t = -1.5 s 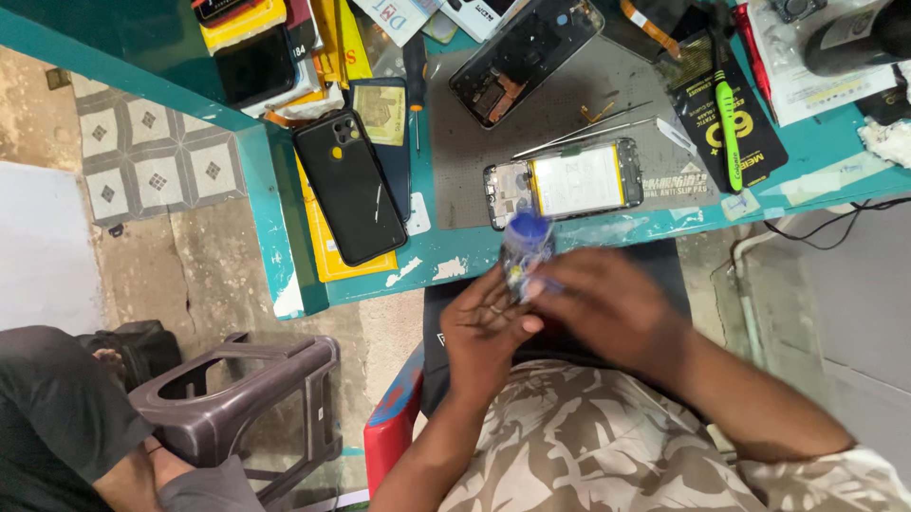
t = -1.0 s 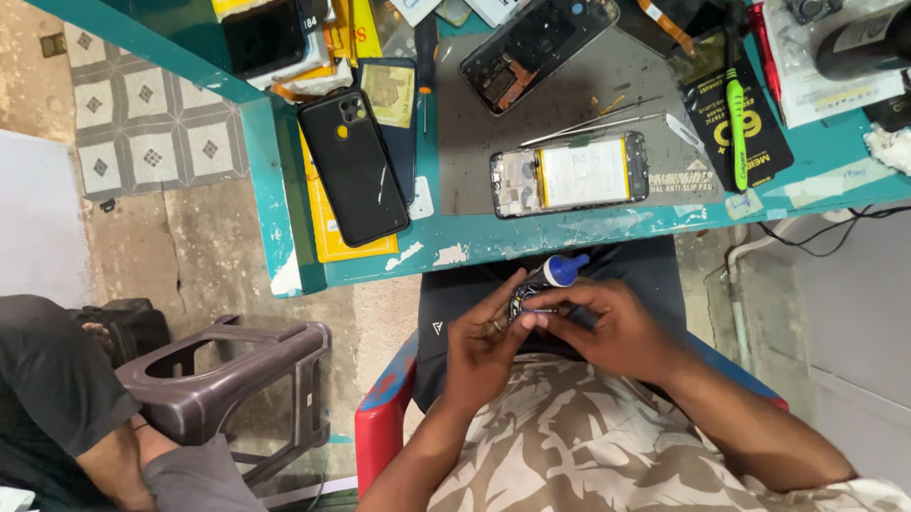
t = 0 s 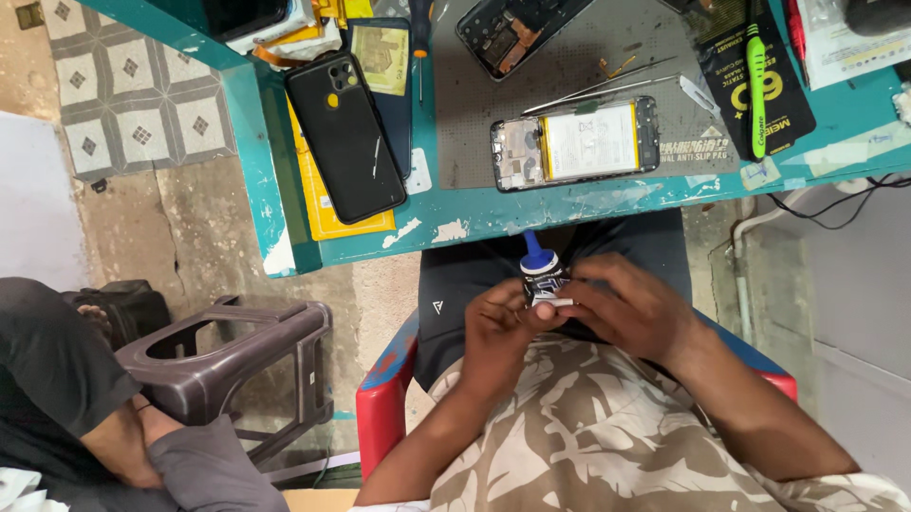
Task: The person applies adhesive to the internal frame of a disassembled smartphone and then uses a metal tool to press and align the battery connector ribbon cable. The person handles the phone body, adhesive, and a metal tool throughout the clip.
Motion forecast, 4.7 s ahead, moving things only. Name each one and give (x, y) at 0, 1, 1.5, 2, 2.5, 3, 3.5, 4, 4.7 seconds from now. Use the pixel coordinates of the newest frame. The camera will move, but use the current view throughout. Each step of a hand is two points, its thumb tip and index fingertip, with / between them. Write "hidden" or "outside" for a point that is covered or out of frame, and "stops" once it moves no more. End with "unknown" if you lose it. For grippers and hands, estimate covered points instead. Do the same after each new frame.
glue tube with blue nozzle: (542, 279) (596, 322) (561, 339) (575, 312) (660, 163) (643, 153) (728, 158) (691, 240) (680, 328)
small blue glue cap: (531, 240) (567, 319) (527, 313) (539, 292) (459, 142) stops
opened phone body with white battery: (575, 144) (575, 144) (575, 144) (575, 144) (575, 144) (576, 140) (528, 138) (548, 233) (604, 337)
left hand: (549, 308)/(550, 291) (589, 347)/(561, 305) (541, 330)/(546, 312) (553, 316)/(558, 295) (501, 155)/(471, 126) (564, 178)/(504, 118) (518, 150)/(498, 113) (535, 239)/(520, 188) (583, 346)/(582, 277)
right hand: (562, 312)/(566, 286) (609, 336)/(596, 310) (573, 342)/(548, 328) (585, 312)/(567, 299) (667, 175)/(671, 144) (651, 165)/(643, 146) (743, 175)/(716, 161) (711, 256)/(676, 236) (675, 342)/(687, 328)

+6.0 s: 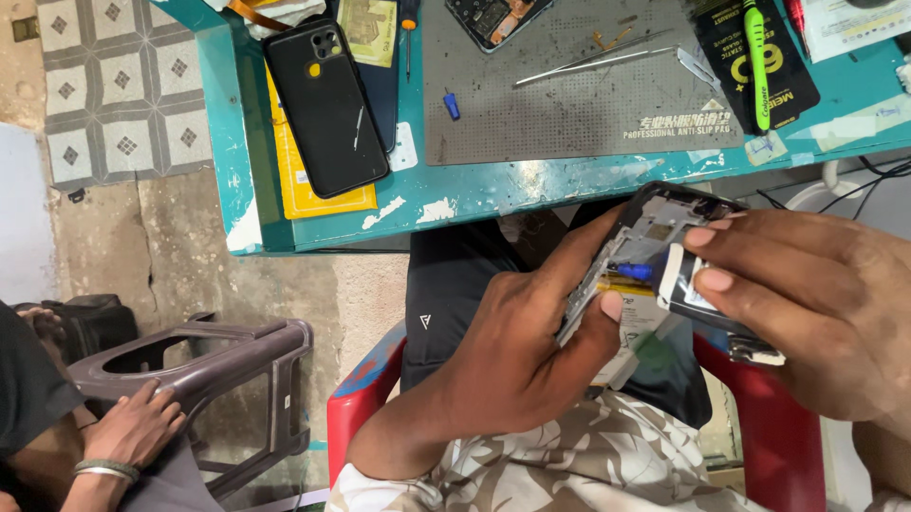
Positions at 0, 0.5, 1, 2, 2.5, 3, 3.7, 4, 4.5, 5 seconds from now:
glue tube with blue nozzle: (697, 289) (698, 283) (741, 179) (759, 375) (735, 389) (735, 373) (729, 369) (735, 359) (732, 349) (730, 352)
opened phone body with white battery: (641, 292) (634, 292) (618, 283) (636, 340) stops
left hand: (619, 308)/(616, 216) (615, 303)/(613, 214) (587, 249)/(618, 206) (709, 456)/(625, 198) (707, 463)/(632, 203) (700, 467)/(633, 206) (709, 460)/(639, 205) (708, 468)/(639, 210) (709, 471)/(640, 212) (709, 460)/(639, 209)
right hand: (712, 297)/(725, 272) (708, 308)/(734, 272) (763, 210)/(758, 179) (774, 376)/(782, 361) (749, 398)/(739, 377) (759, 392)/(745, 364) (737, 383)/(729, 355) (749, 378)/(737, 359) (754, 368)/(746, 347) (751, 378)/(731, 343)

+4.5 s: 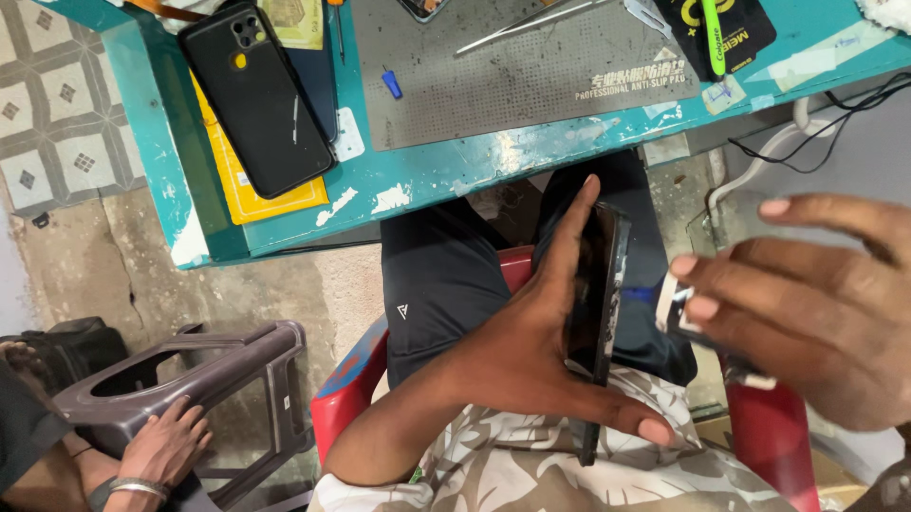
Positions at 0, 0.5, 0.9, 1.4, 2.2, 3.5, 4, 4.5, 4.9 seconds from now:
glue tube with blue nozzle: (690, 316) (686, 321) (724, 356) (676, 121) outside (352, 233) (483, 217) (567, 228) (566, 236)
small blue glue cap: (391, 84) (391, 84) (391, 84) (391, 84) (391, 84) (389, 82) (671, 129) (674, 191) (664, 190)
opened phone body with white battery: (599, 320) (595, 318) (591, 306) (490, 166) (545, 50) (531, 65) stops
left hand: (655, 453)/(581, 185) (662, 438)/(579, 182) (640, 409)/(563, 181) (496, 164)/(477, 128) (596, 117)/(557, 84) (326, 223)/(344, 193) (495, 210)/(491, 175) (620, 240)/(603, 180) (612, 248)/(599, 190)
right hand: (714, 333)/(703, 313) (710, 344)/(686, 311) (757, 382)/(726, 356) (714, 122)/(674, 114) outside (358, 80)/(381, 61) (645, 122)/(665, 114) (697, 181)/(714, 142) (687, 181)/(707, 157)

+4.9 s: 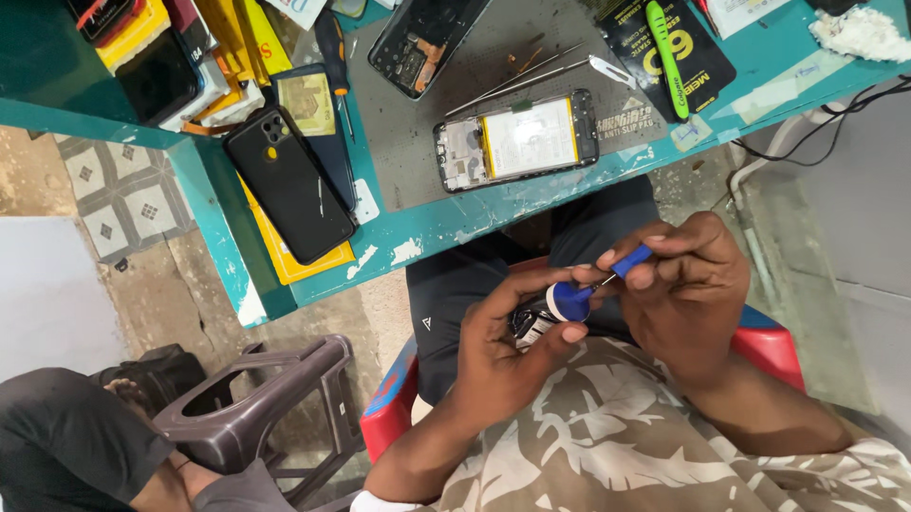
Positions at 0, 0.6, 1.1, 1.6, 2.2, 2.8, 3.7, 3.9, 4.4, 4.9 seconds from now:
glue tube with blue nozzle: (548, 313) (548, 315) (544, 312) (532, 301) (435, 218) (374, 162) stops
small blue glue cap: (632, 260) (623, 264) (616, 261) (571, 275) (449, 201) (393, 120) stops
opened phone body with white battery: (515, 141) (515, 141) (515, 141) (515, 141) (515, 141) (515, 141) (515, 141) (515, 141) (515, 141) (539, 140)
small orange ribbon cable: (524, 61) (524, 61) (524, 61) (524, 61) (524, 61) (530, 145) (540, 265) (537, 260) (514, 251) (642, 196)
left hand: (584, 328)/(571, 277) (580, 330)/(571, 280) (578, 327)/(568, 279) (559, 312)/(542, 271) (418, 234)/(403, 204) (418, 199)/(386, 168) (526, 292)/(513, 266) (505, 271)/(507, 258) (494, 255)/(502, 247) (516, 179)/(509, 94)
right hand: (642, 267)/(658, 245) (631, 272)/(648, 250) (620, 267)/(640, 250) (565, 277)/(581, 276) (531, 140)/(528, 141) (512, 66)/(508, 48) (539, 278)/(536, 265) (547, 269)/(542, 243) (524, 269)/(520, 257) (665, 197)/(667, 183)

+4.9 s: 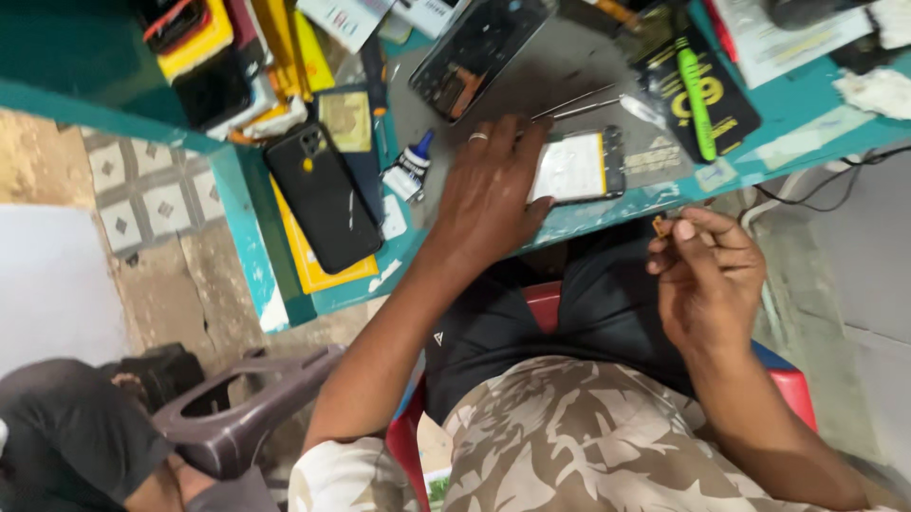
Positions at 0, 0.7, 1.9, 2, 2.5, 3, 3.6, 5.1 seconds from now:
opened phone body with white battery: (567, 166) (561, 149) (504, 220) (504, 221) (503, 231) (494, 238) (484, 248) (486, 249)
small orange ribbon cable: (662, 226) (678, 229) (646, 264) (641, 267) (627, 277) (621, 294) stops
left hand: (543, 202)/(544, 122) (574, 199)/(544, 113) (569, 317)/(442, 237) (567, 316)/(452, 240) (581, 328)/(457, 251) (575, 328)/(450, 255) (567, 346)/(439, 271) (568, 346)/(452, 278)
right hand: (687, 229)/(690, 216) (713, 234)/(724, 225) (647, 276)/(691, 286) (640, 280)/(682, 291) (630, 295)/(668, 303) (622, 324)/(654, 311) (607, 331)/(621, 316) (604, 329)/(651, 293)

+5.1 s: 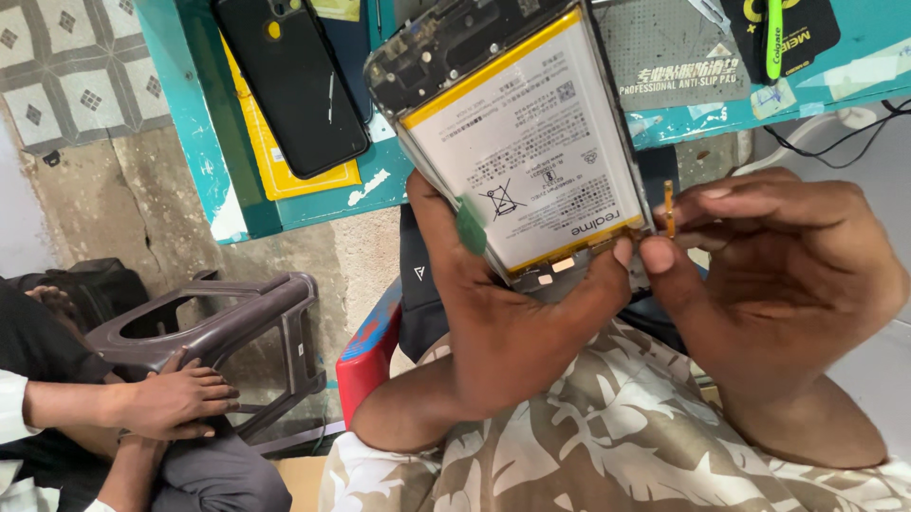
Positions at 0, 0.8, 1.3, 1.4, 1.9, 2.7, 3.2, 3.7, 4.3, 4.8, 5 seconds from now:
opened phone body with white battery: (512, 145) (510, 150) (515, 156) (514, 158) (517, 156) (408, 175) (428, 145) (431, 148) (423, 166) stops
small orange ribbon cable: (669, 218) (650, 213) (652, 220) (654, 222) (653, 219) (518, 204) (576, 199) (592, 194) (592, 199) stops
metal tweezers: hidden hidden hidden hidden hidden (553, 1) (865, 52) (732, 296) (698, 339) stops
left hand: (620, 250)/(484, 156) (612, 251)/(484, 158) (614, 259)/(451, 175) (614, 264)/(452, 184) (616, 252)/(479, 161) (507, 234)/(378, 158) (541, 234)/(394, 139) (556, 229)/(383, 143) (560, 248)/(358, 161) (568, 249)/(357, 169) (564, 248)/(352, 168)
right hand: (657, 239)/(732, 193) (657, 222)/(720, 191) (648, 225)/(720, 190) (644, 221)/(719, 193) (652, 226)/(735, 202) (585, 16)/outside outside/(906, 74) (749, 307)/(792, 286) (660, 305)/(729, 317) (650, 293)/(714, 312) (653, 293)/(708, 310)

